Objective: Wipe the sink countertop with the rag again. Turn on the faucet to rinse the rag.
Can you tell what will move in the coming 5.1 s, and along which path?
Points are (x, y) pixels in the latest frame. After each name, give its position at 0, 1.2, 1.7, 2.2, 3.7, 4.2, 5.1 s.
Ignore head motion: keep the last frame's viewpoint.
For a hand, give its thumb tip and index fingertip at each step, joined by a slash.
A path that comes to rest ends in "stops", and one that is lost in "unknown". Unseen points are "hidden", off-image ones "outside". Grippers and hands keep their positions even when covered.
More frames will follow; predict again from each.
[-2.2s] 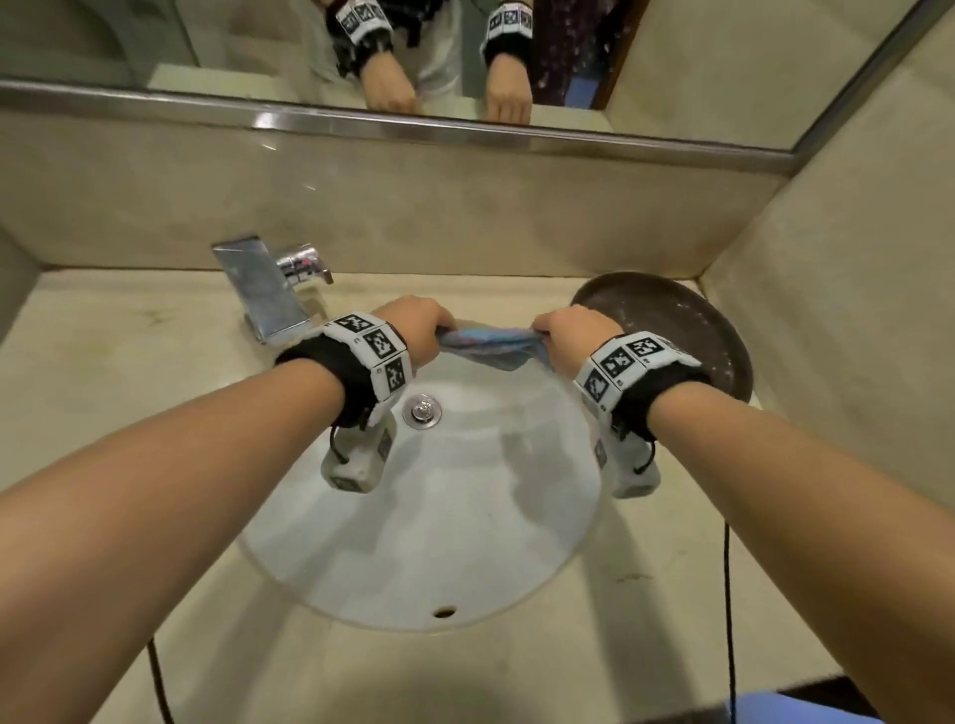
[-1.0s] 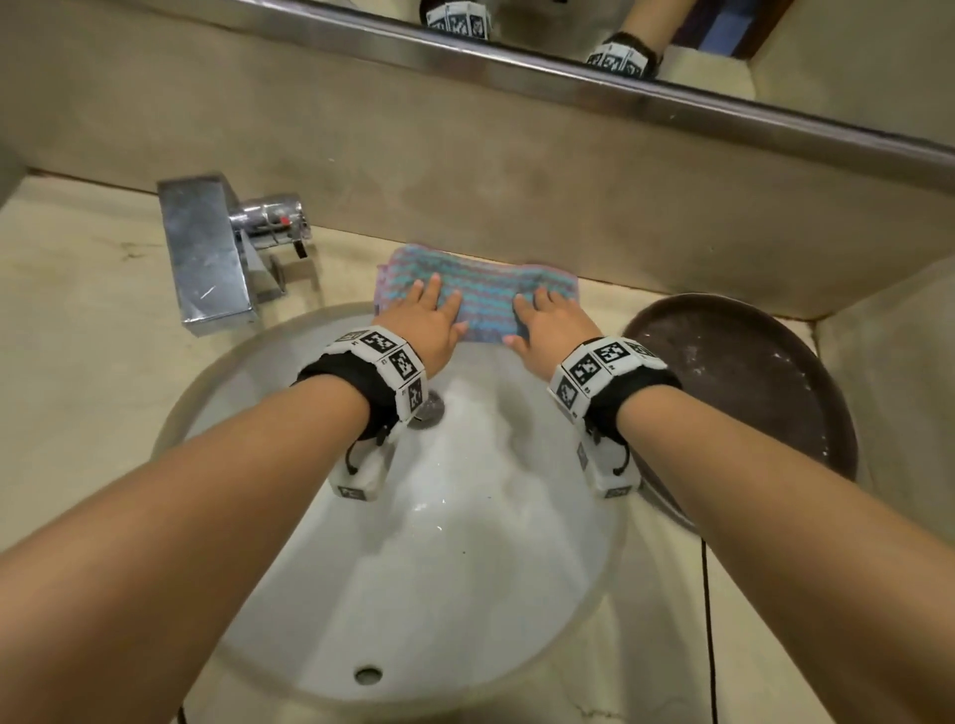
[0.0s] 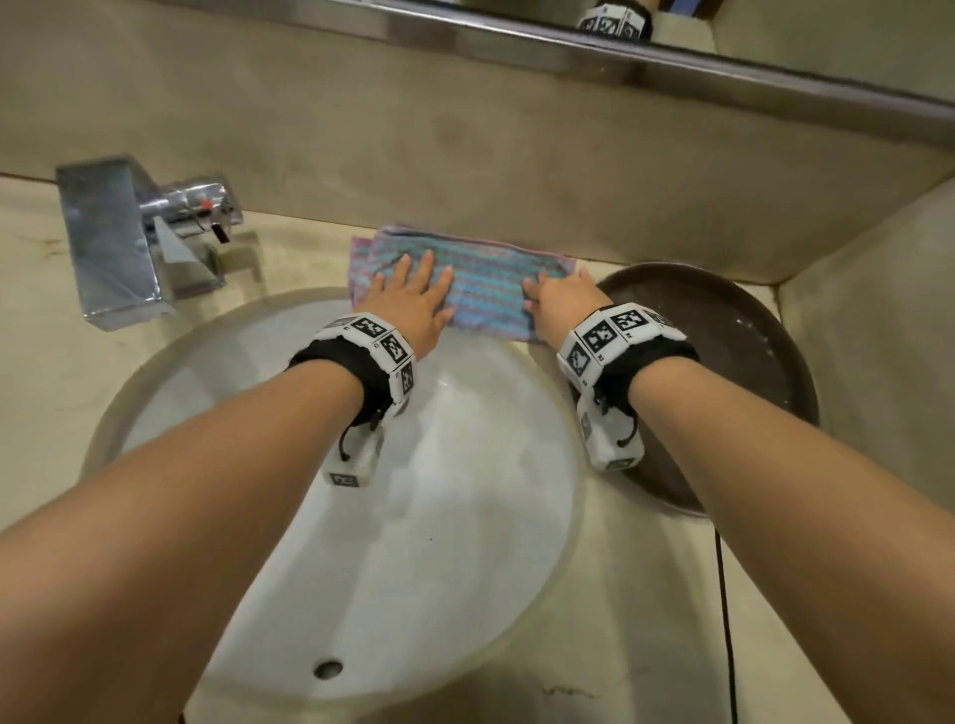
blue and pink striped rag: (469, 284) (433, 317) (254, 361) (202, 417) (209, 407) (225, 393) (231, 395)
left hand: (451, 305)/(448, 263) (400, 382)/(397, 327) (261, 385)/(253, 325) (195, 391)/(199, 372) (197, 369)/(188, 393) (204, 358)/(214, 353) (222, 376)/(208, 348)
right hand: (533, 307)/(532, 296) (469, 325)/(459, 324) (232, 319)/(241, 320) (203, 252)/(203, 237) (254, 268)/(244, 252) (235, 364)/(241, 340) (170, 352)/(197, 350)

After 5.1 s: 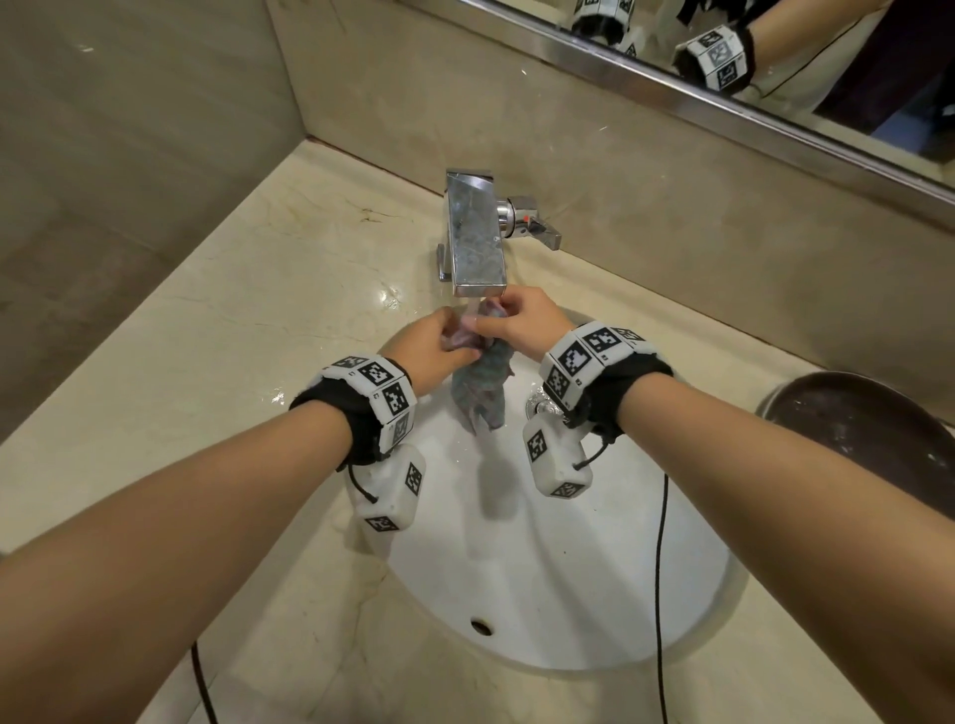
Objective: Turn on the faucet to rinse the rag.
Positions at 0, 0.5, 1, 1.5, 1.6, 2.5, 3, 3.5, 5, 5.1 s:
blue and pink striped rag: (480, 369) (494, 376) (474, 372) (472, 364) (475, 366) (460, 373) (478, 374) (475, 373) (470, 366) (473, 365)
left hand: (479, 352)/(466, 326) (480, 358)/(475, 323) (471, 320)/(472, 319) (466, 353)/(456, 340) (474, 351)/(458, 321) (453, 349)/(451, 343) (474, 340)/(469, 313) (466, 318)/(467, 306) (429, 342)/(436, 332) (445, 350)/(445, 323)
right hand: (459, 322)/(476, 327) (482, 326)/(475, 322) (480, 363)/(476, 347) (485, 322)/(474, 315) (473, 326)/(466, 316) (491, 320)/(487, 321) (470, 326)/(464, 318) (509, 376)/(509, 364) (490, 332)/(481, 318) (481, 329)/(468, 313)

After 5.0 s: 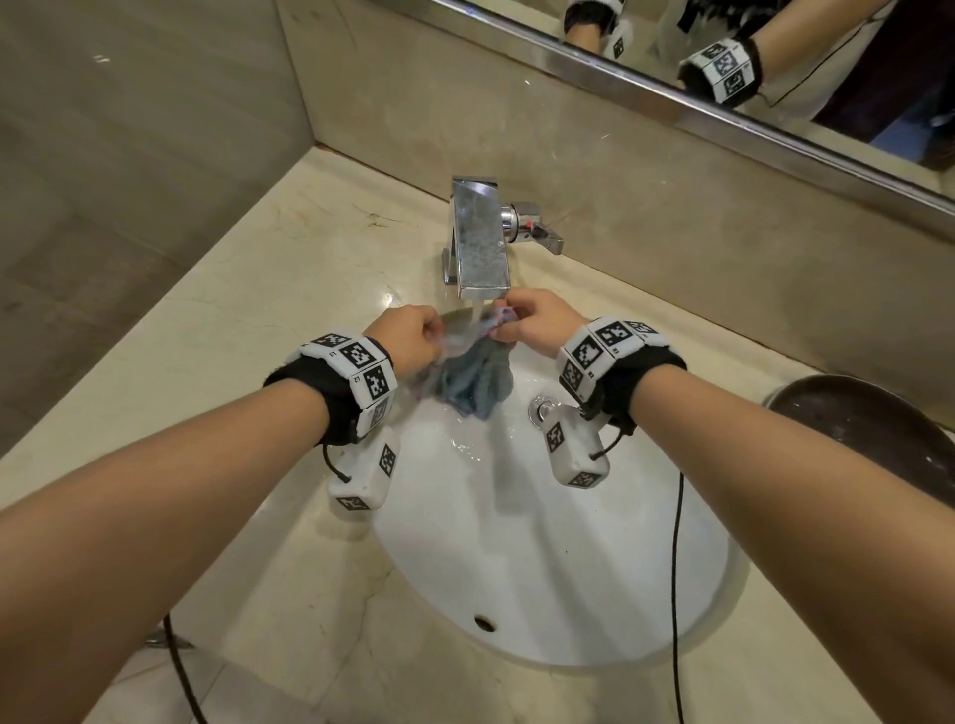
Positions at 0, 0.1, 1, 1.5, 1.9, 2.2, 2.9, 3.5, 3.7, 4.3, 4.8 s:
left hand: (435, 344)/(441, 334) (450, 351)/(450, 326) (445, 329)/(445, 333) (472, 344)/(467, 322) (458, 313)/(458, 306) (449, 316)/(451, 310) (461, 327)/(465, 314) (452, 351)/(446, 338) (472, 349)/(463, 326) (467, 329)/(476, 322) (474, 360)/(467, 339)
right hand: (494, 334)/(485, 321) (485, 331)/(472, 315) (516, 341)/(515, 345) (476, 324)/(471, 316) (474, 366)/(472, 341) (495, 345)/(494, 350) (483, 342)/(478, 326) (488, 316)/(478, 316) (467, 319)/(460, 308) (495, 367)/(495, 366) (484, 330)/(479, 319)

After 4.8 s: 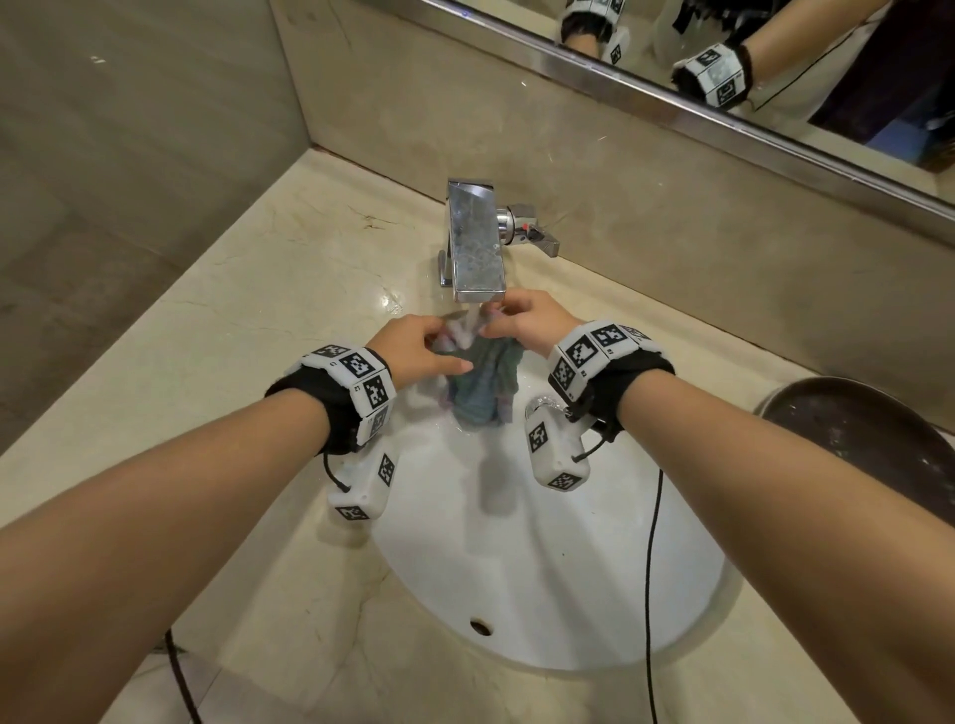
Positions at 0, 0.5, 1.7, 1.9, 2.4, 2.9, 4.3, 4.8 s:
blue and pink striped rag: (482, 373) (483, 369) (470, 375) (470, 368) (474, 371) (481, 379) (471, 367) (464, 367)
left hand: (470, 363)/(463, 342) (456, 324)/(463, 311) (465, 328)/(462, 317) (463, 314)/(457, 316) (466, 354)/(457, 316) (446, 324)/(444, 317) (438, 311)/(445, 316) (466, 370)/(458, 320)
right hand: (480, 333)/(475, 322) (495, 358)/(481, 330) (477, 360)/(480, 326) (489, 374)/(494, 358) (470, 340)/(465, 318) (499, 384)/(500, 365) (509, 357)/(507, 348) (466, 336)/(465, 318)

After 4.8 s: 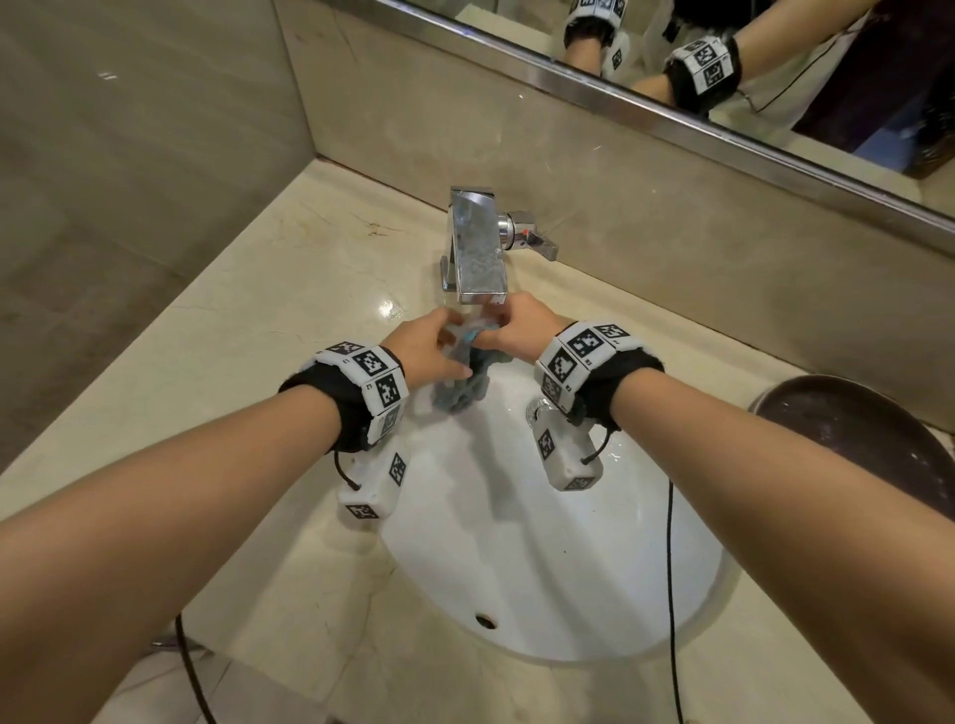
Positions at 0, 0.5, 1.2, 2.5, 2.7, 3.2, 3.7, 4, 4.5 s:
left hand: (470, 371)/(461, 323) (450, 331)/(464, 327) (449, 329)/(452, 326) (440, 317)/(450, 325) (437, 336)/(446, 344) (463, 324)/(459, 324) (447, 325)/(454, 321) (466, 327)/(468, 313) (443, 311)/(451, 312)
right hand: (469, 338)/(468, 321) (502, 354)/(505, 354) (488, 345)/(485, 326) (511, 352)/(510, 355) (501, 326)/(497, 333) (486, 347)/(487, 328) (491, 327)/(487, 316) (484, 335)/(473, 322) (497, 354)/(506, 366)

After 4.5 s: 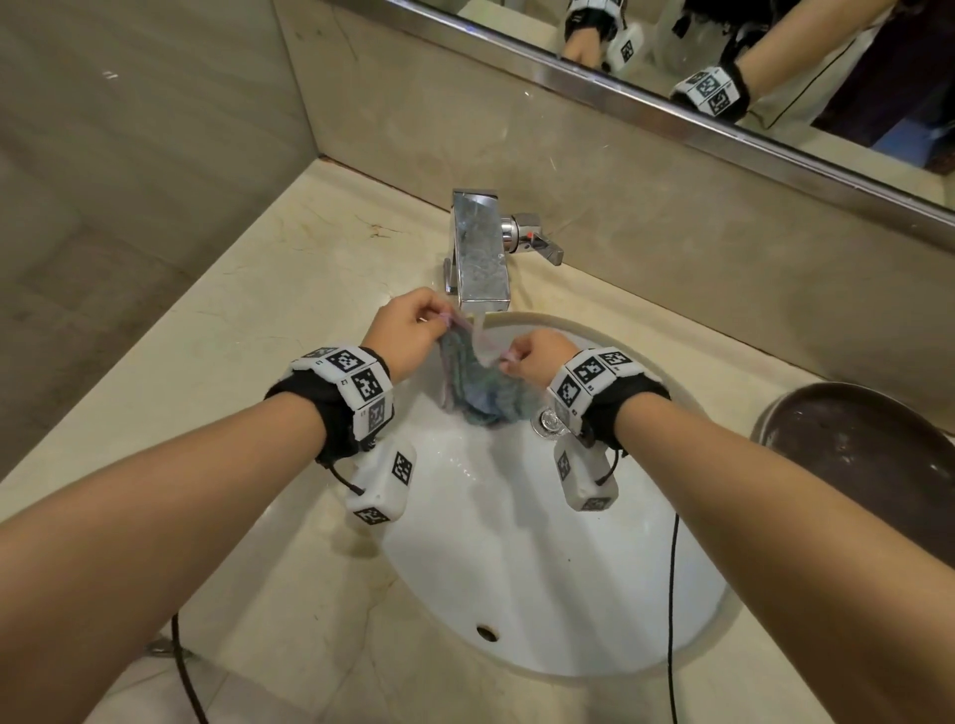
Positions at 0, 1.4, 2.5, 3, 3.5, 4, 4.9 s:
blue and pink striped rag: (485, 379) (473, 381) (473, 380) (481, 390) (491, 380) (507, 394) (479, 389)
left hand: (445, 316)/(453, 317) (436, 351)/(439, 351) (448, 335)/(447, 337) (481, 373)/(466, 330) (483, 337)/(474, 329) (475, 378)/(467, 332) (449, 373)/(446, 361)
right hand: (501, 360)/(510, 372) (497, 336)/(501, 338) (485, 337)/(483, 335) (492, 357)/(476, 348) (503, 379)/(498, 373) (476, 368)/(468, 356) (496, 359)/(491, 360)

